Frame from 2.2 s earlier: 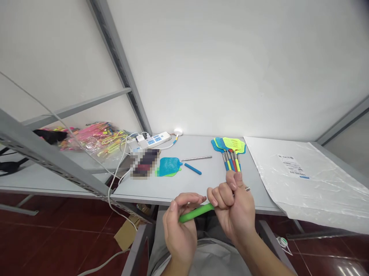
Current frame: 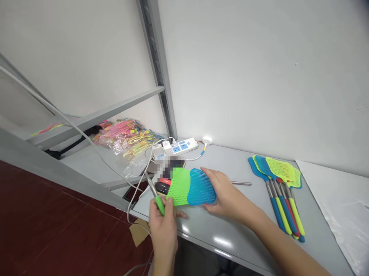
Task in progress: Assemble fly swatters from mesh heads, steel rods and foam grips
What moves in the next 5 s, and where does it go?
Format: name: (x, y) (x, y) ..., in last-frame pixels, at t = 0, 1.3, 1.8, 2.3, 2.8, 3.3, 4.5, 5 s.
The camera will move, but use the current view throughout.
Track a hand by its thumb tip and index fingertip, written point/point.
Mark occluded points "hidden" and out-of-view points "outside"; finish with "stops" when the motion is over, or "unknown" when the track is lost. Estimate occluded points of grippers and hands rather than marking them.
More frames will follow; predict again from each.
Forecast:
green foam grip: (160, 205) (216, 227) (227, 217) (234, 214) (236, 214) hidden hidden (222, 189)
telescopic steel rod: (151, 186) (233, 208) (245, 203) (251, 201) (253, 200) (252, 205) (269, 206) (286, 206)
green mesh swatter head: (179, 186) (270, 185) (283, 180) (291, 178) (291, 177) (283, 176) (364, 211) outside
left hand: (170, 197)/(166, 205) (226, 225)/(225, 234) (237, 216)/(235, 223) (243, 214)/(241, 216) (246, 213)/(244, 218) (245, 214)/(247, 220) (236, 206)/(233, 215) (247, 212)/(264, 209)
right hand: (206, 204)/(200, 169) (274, 185)/(271, 188) (289, 180)/(280, 183) (295, 176)/(287, 179) (295, 175)/(288, 176) (286, 174)/(281, 181) (312, 206)/(299, 204) (317, 207)/(302, 208)

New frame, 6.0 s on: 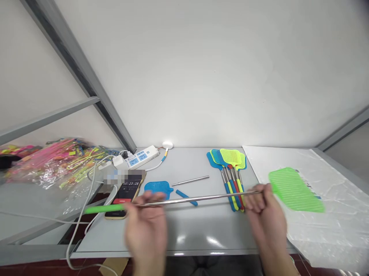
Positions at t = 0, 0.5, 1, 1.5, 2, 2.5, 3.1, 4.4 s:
green foam grip: (105, 209) (123, 204) (94, 200) (72, 198) (82, 188) (108, 201) (141, 197) (200, 198)
telescopic steel rod: (199, 199) (229, 194) (229, 194) (194, 196) (192, 192) (232, 198) (209, 194) (226, 188)
green mesh swatter head: (295, 190) (348, 183) (359, 180) (328, 188) (331, 193) (335, 187) (281, 192) (260, 174)
left hand: (124, 207)/(141, 208) (153, 197)/(166, 195) (131, 196)/(144, 199) (182, 192)/(192, 193) (172, 186)/(179, 187) (123, 197)/(137, 194) (162, 191)/(171, 189) (197, 195)/(204, 201)
right hand: (266, 185)/(258, 193) (249, 185)/(239, 192) (271, 186)/(263, 193) (249, 188)/(240, 193) (283, 187)/(275, 192) (308, 188)/(307, 194) (263, 186)/(247, 183) (248, 176)/(253, 191)

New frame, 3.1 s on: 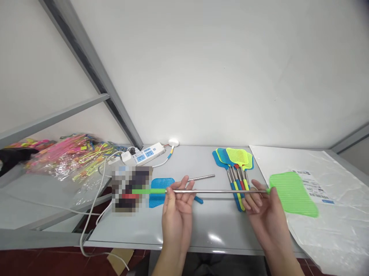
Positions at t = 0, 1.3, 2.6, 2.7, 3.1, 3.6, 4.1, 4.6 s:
green foam grip: (149, 191) (207, 195) (237, 188) (239, 192) (248, 187) (246, 188) (246, 187) (248, 191)
telescopic steel rod: (216, 192) (233, 187) (231, 169) (234, 171) (244, 171) (240, 173) stops
green mesh swatter head: (293, 193) (269, 176) (223, 143) (227, 145) (239, 151) (234, 155) stops
left hand: (170, 187)/(178, 185) (204, 192)/(211, 198) (238, 183)/(242, 194) (242, 183)/(244, 197) (233, 192)/(238, 198) (202, 196)/(206, 204) (199, 196)/(204, 203) (196, 197)/(201, 203)
right hand: (273, 187)/(255, 183) (257, 176)/(262, 191) (237, 197)/(235, 189) (237, 199)/(237, 190) (246, 192)/(245, 184) (245, 192)/(243, 185) (247, 192)/(242, 187) (263, 203)/(262, 190)

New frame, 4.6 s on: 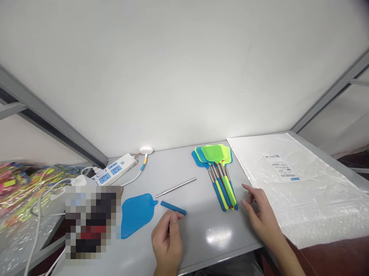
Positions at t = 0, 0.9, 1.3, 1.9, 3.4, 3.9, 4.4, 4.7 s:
telescopic steel rod: (176, 187) (176, 187) (176, 187) (176, 187) (172, 162) (250, 251) outside outside
blue foam grip: (173, 208) (173, 208) (173, 208) (173, 208) (179, 204) outside outside outside
left hand: (175, 216)/(182, 220) (177, 216)/(185, 221) (181, 218)/(187, 221) (182, 217)/(188, 219) (183, 209)/(182, 206) outside outside outside
right hand: (244, 200)/(242, 186) (234, 204)/(235, 189) (238, 209)/(237, 196) (238, 207)/(236, 197) (174, 170)/(172, 166) (261, 232)/outside outside outside

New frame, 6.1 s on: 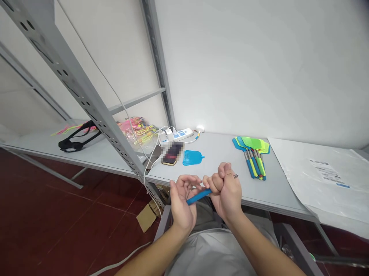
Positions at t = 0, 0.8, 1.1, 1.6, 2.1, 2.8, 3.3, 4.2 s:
blue mesh swatter head: (193, 158) (187, 157) (190, 158) (216, 155) (254, 154) (253, 156) (259, 151) (276, 162)
telescopic steel rod: (222, 184) (177, 159) (178, 159) (204, 152) (225, 159) (227, 162) (231, 158) (246, 160)
blue foam grip: (199, 196) (178, 173) (179, 172) (199, 163) (213, 165) (215, 166) (222, 162) (212, 161)
left hand: (172, 181)/(193, 183) (180, 169)/(186, 172) (180, 168)/(186, 173) (203, 160)/(206, 166) (218, 164)/(219, 167) (218, 167)/(221, 165) (223, 163)/(226, 161) (241, 160)/(237, 167)
right hand: (232, 162)/(222, 177) (181, 159)/(186, 149) (186, 165)/(190, 148) (214, 145)/(216, 149) (261, 147)/(256, 150) (261, 149)/(255, 151) (264, 143)/(258, 146) (253, 154)/(248, 160)

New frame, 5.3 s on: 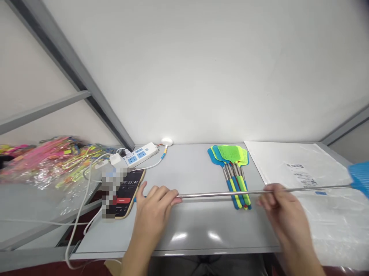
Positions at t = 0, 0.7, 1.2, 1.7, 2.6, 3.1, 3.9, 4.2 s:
blue mesh swatter head: (361, 178) (368, 173) outside outside (282, 178) (272, 173) (255, 136) (237, 146)
telescopic steel rod: (254, 192) (260, 193) (277, 197) (272, 194) (217, 193) (215, 192) (257, 171) (245, 167)
blue foam grip: hidden (136, 202) (162, 206) (194, 203) (170, 205) (178, 203) (259, 187) (250, 179)
left hand: (178, 197)/(177, 199) (171, 199)/(172, 201) (163, 209)/(160, 206) (190, 199)/(192, 205) (165, 196)/(161, 216) (177, 195)/(175, 216) (242, 201)/(245, 210) (212, 185)/(215, 192)
right hand: (274, 186)/(268, 190) (252, 188)/(244, 193) (302, 188)/(300, 194) (263, 190)/(252, 191) (258, 183)/(240, 177) (268, 176)/(258, 172) (248, 180)/(251, 167) (245, 174)/(247, 172)

